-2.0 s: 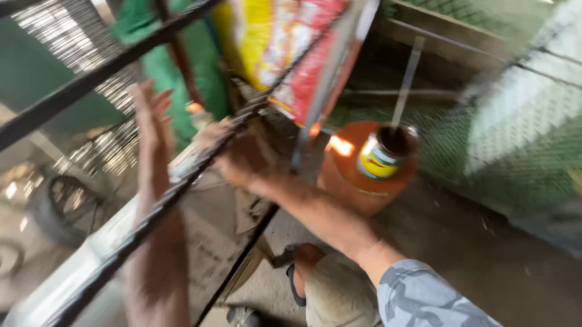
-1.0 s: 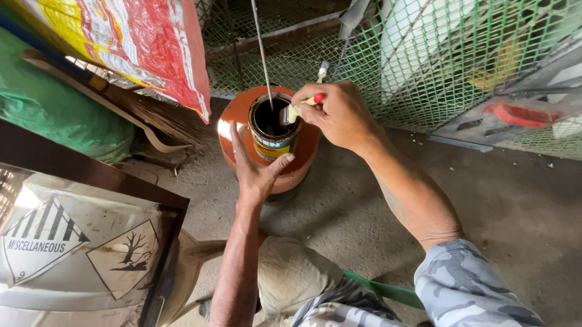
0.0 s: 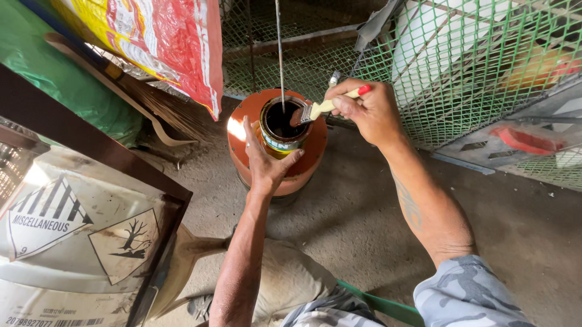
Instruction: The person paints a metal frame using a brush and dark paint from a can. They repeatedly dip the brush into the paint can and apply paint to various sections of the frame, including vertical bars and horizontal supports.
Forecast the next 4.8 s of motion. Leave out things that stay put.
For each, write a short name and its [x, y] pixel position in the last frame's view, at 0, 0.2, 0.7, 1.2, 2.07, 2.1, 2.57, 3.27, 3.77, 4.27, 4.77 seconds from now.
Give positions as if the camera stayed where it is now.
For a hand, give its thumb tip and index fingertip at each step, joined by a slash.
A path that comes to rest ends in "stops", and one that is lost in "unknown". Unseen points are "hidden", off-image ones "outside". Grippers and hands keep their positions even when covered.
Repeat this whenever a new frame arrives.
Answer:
paintbrush with cream handle and red tip: [325, 106] [331, 112] [349, 123] [363, 118] [345, 100] [345, 99] [349, 123] outside outside outside outside
left hand: [304, 153]/[244, 117] [303, 152]/[243, 117] [304, 151]/[244, 117] [304, 148]/[246, 114] [303, 142]/[243, 109] [304, 141]/[243, 109] [271, 186]/[213, 168] outside outside outside outside
right hand: [336, 99]/[329, 98] [347, 105]/[338, 104] [372, 122]/[360, 116] [385, 113]/[373, 109] [357, 95]/[345, 94] [356, 95]/[343, 94] [358, 120]/[338, 117] outside outside outside outside

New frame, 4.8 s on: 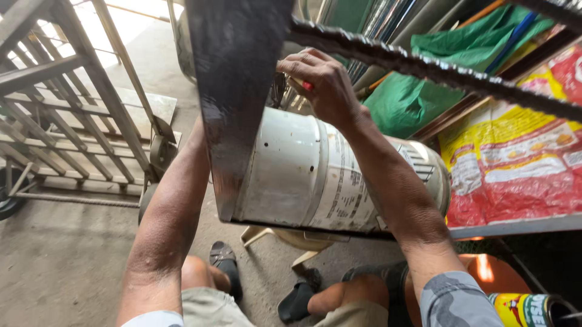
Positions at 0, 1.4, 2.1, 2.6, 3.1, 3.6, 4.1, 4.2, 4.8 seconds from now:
paintbrush with cream handle and red tip: [291, 76] outside outside [331, 13] [311, 15] [282, 46] [280, 120] [280, 115] [279, 66]
left hand: [240, 56]/[244, 45] [229, 11]/[233, 1] outside outside outside outside [223, 4]/[232, 1] [223, 8]/[234, 6] [197, 16]/[211, 15]
right hand: [285, 80]/[279, 72] outside outside outside [311, 3]/outside [286, 68]/[280, 60] [282, 115]/[274, 115] [276, 108]/[275, 110] [282, 81]/[281, 72]

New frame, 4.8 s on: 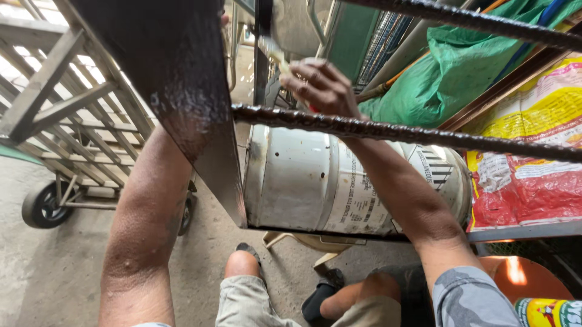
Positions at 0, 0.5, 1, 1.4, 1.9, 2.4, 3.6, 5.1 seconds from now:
paintbrush with cream handle and red tip: [286, 69] [269, 105] [285, 58] [285, 83] [281, 109] [276, 105] hidden [329, 7]
left hand: [209, 23]/[223, 22] [210, 22]/[219, 19] [205, 41]/[208, 16] [206, 36]/[208, 11] [215, 48]/[217, 28] [223, 60]/[227, 52] [226, 77]/[234, 73] [235, 41]/[249, 31]
right hand: [289, 84]/[288, 75] [283, 113]/[277, 109] [292, 75]/[288, 66] [287, 98]/[283, 89] [279, 115]/[276, 111] [271, 105]/[269, 106] [265, 105]/[276, 109] outside

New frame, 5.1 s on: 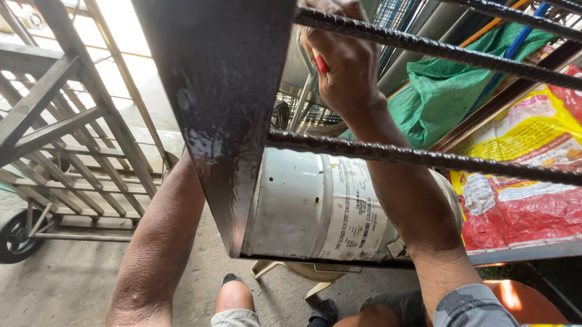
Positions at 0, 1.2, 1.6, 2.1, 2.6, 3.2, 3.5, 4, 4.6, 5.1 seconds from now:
paintbrush with cream handle and red tip: [314, 53] [297, 103] [309, 86] [332, 54] [317, 27] [323, 83] [311, 126] hidden hidden hidden
left hand: [223, 75]/[236, 65] [228, 70]/[242, 61] [223, 66]/[238, 59] [211, 84]/[232, 66] [222, 81]/[238, 65] [225, 83]/[237, 67] [223, 87]/[233, 70] [220, 95]/[229, 78] [223, 103]/[231, 84] [223, 99]/[237, 91]
right hand: [305, 27]/[303, 29] [282, 101]/[286, 100] [282, 121]/[288, 121] [311, 54]/[306, 45] [304, 28]/[307, 22] [297, 63]/[298, 56] [289, 123]/[296, 112] [302, 149]/[302, 150] [305, 126]/[301, 125] [294, 139]/[282, 126]

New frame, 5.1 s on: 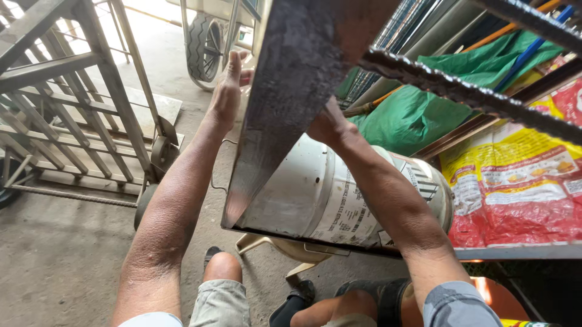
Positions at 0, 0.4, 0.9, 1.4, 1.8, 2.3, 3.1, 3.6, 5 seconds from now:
paintbrush with cream handle and red tip: hidden hidden [371, 27] [346, 53] [353, 46] [316, 58] [277, 71] [281, 88] [266, 98]
left hand: [230, 54]/[245, 50] [226, 31]/[245, 26] outside outside outside [224, 5]/[255, 0] [216, 35]/[244, 37] [219, 71]/[233, 64] [206, 84]/[221, 81]
right hand: [300, 109]/[290, 93] [346, 31]/[336, 21] outside/[356, 4] [353, 14]/[334, 14] [357, 12]/[352, 18] [311, 83]/[312, 71] [316, 96]/[315, 81] [303, 103]/[301, 88] [304, 94]/[300, 80]

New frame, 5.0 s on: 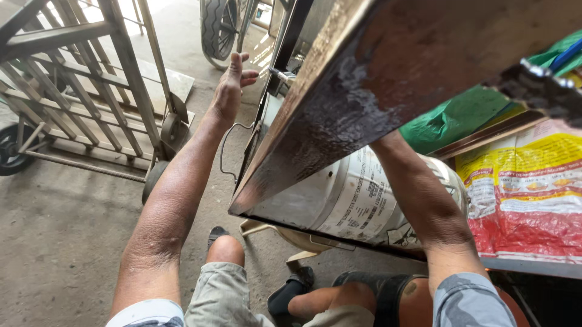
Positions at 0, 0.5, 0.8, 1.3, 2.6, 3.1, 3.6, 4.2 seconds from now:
paintbrush with cream handle and red tip: [291, 80] [293, 86] [299, 69] [346, 9] [456, 18] [387, 0] outside [315, 69]
left hand: [232, 59]/[245, 58] [244, 58]/[260, 58] [243, 56]/[259, 55] [242, 38]/[260, 36] outside outside outside [245, 25]/[263, 21]
right hand: [331, 80]/[329, 64] [328, 77]/[326, 61] [343, 64]/[341, 47] [370, 51]/[371, 33] outside outside [362, 43]/[370, 31] [328, 100]/[332, 85]

